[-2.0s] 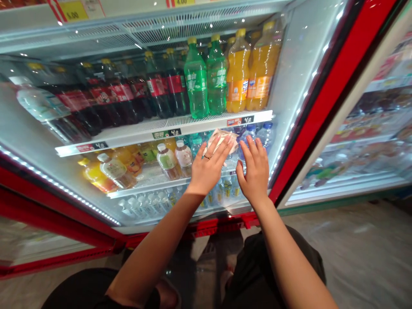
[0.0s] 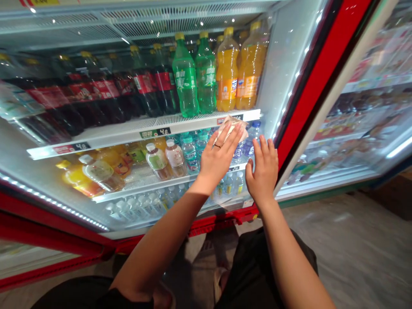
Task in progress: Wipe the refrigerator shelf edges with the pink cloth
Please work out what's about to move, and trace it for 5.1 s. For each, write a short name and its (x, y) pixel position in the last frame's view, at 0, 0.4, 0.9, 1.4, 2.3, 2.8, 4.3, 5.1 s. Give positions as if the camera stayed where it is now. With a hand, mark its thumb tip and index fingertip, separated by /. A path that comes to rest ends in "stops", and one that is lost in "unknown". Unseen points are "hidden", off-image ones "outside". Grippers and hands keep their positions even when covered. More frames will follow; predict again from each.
pink cloth: (232, 131) (231, 136) (236, 137) (244, 130) (244, 134) (251, 133) (267, 124) (276, 120)
left hand: (226, 152)/(243, 129) (222, 157)/(243, 136) (228, 156)/(249, 136) (236, 151)/(256, 129) (235, 153)/(257, 132) (241, 152)/(262, 133) (253, 145)/(277, 126) (261, 142)/(284, 123)
right hand: (251, 161)/(254, 138) (252, 161)/(258, 137) (254, 161)/(257, 137) (256, 160)/(260, 137) (261, 159)/(266, 135) (262, 159)/(267, 136) (266, 160)/(273, 136) (274, 160)/(284, 137)

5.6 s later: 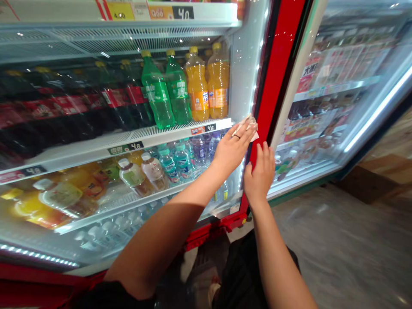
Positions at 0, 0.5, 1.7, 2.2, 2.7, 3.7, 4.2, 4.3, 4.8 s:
pink cloth: (247, 130) (252, 115) (264, 126) (254, 130) (243, 138) (224, 149) (220, 152) (218, 154) (216, 152)
left hand: (238, 145)/(255, 130) (244, 135)/(264, 117) (263, 140)/(272, 129) (248, 144)/(262, 134) (239, 150)/(253, 139) (217, 163)/(235, 150) (214, 166)/(229, 152) (214, 167)/(228, 153) (211, 167)/(225, 151)
right hand: (251, 165)/(257, 143) (252, 164)/(258, 143) (257, 164)/(267, 145) (257, 165)/(266, 145) (253, 165)/(260, 145) (244, 165)/(247, 145) (242, 164)/(245, 145) (241, 164)/(244, 145) (236, 164)/(238, 144)

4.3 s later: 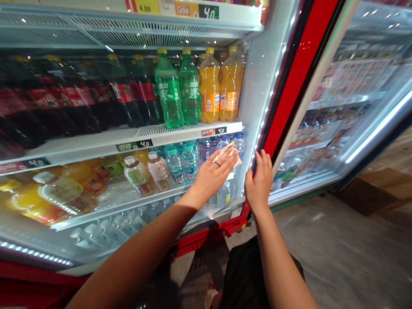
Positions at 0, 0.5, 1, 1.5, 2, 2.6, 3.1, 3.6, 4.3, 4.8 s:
pink cloth: (228, 157) (226, 155) (217, 156) (212, 159) (206, 159) (205, 165) (202, 161) (199, 166) (197, 165) (198, 161)
left hand: (223, 170)/(238, 158) (220, 170)/(236, 155) (211, 170)/(227, 154) (205, 174)/(224, 158) (199, 175)/(216, 158) (198, 178)/(215, 163) (196, 175)/(212, 160) (194, 180)/(209, 164) (190, 179)/(208, 164) (191, 177)/(208, 162)
right hand: (250, 169)/(255, 150) (245, 169)/(250, 149) (237, 170)/(239, 149) (235, 171)/(236, 149) (234, 171)/(235, 149) (233, 171)/(233, 150) (232, 171)/(232, 150) (232, 171)/(232, 149) (230, 170)/(230, 150) (226, 172)/(226, 152)

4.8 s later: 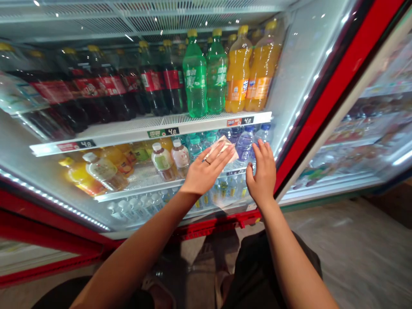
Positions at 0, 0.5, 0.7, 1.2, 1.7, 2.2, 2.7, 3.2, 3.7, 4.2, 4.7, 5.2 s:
pink cloth: (223, 151) (218, 148) (218, 158) (207, 158) (201, 154) (194, 154) (190, 155) (182, 154) (180, 155) stops
left hand: (214, 166)/(234, 152) (211, 165)/(230, 147) (209, 172)/(229, 155) (204, 170)/(220, 157) (197, 169)/(213, 154) (191, 169)/(204, 151) (186, 170)/(200, 152) (182, 169)/(192, 151) (180, 172)/(190, 153) (177, 172)/(189, 154) stops
right hand: (251, 163)/(255, 143) (248, 163)/(251, 142) (244, 164)/(247, 142) (233, 166)/(231, 145) (223, 166)/(219, 146) (222, 167)/(216, 148) (216, 167)/(209, 149) (219, 164)/(215, 146) (213, 165)/(217, 146) stops

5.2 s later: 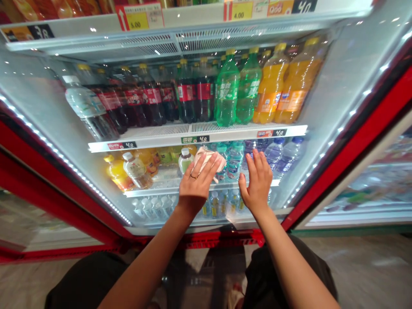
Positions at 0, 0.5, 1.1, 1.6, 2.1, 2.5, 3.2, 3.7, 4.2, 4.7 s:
pink cloth: (209, 162) (211, 163) (208, 163) (208, 164) (209, 163) (210, 166) (199, 165) (195, 166) stops
left hand: (205, 177)/(220, 160) (206, 177)/(222, 161) (205, 177)/(219, 161) (204, 178)/(218, 162) (205, 177)/(219, 161) (205, 180)/(220, 163) (197, 177)/(209, 161) (192, 179)/(205, 163) (190, 180)/(201, 163) (189, 179)/(200, 162)
right hand: (242, 174)/(250, 155) (241, 174)/(248, 155) (241, 175)/(248, 156) (241, 175)/(248, 156) (240, 174)/(247, 156) (238, 174)/(244, 157) (233, 175)/(237, 158) (225, 177)/(227, 159) (217, 178)/(216, 161) (216, 178)/(212, 164)

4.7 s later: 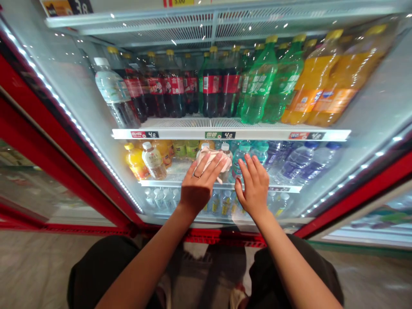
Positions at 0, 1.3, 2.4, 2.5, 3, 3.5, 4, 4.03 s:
pink cloth: (214, 163) (213, 163) (211, 164) (204, 161) (200, 162) (190, 159) (188, 155) (188, 156)
left hand: (209, 176)/(225, 159) (210, 176)/(224, 158) (207, 175)/(223, 160) (202, 173)/(217, 157) (197, 175)/(212, 159) (190, 171)/(202, 155) (187, 171)/(194, 153) (186, 171)/(190, 153)
right hand: (237, 178)/(241, 162) (238, 178)/(240, 163) (240, 179)/(243, 163) (240, 178)/(244, 163) (234, 181)/(233, 165) (231, 186)/(231, 167) (204, 178)/(196, 157) (203, 177)/(194, 157)

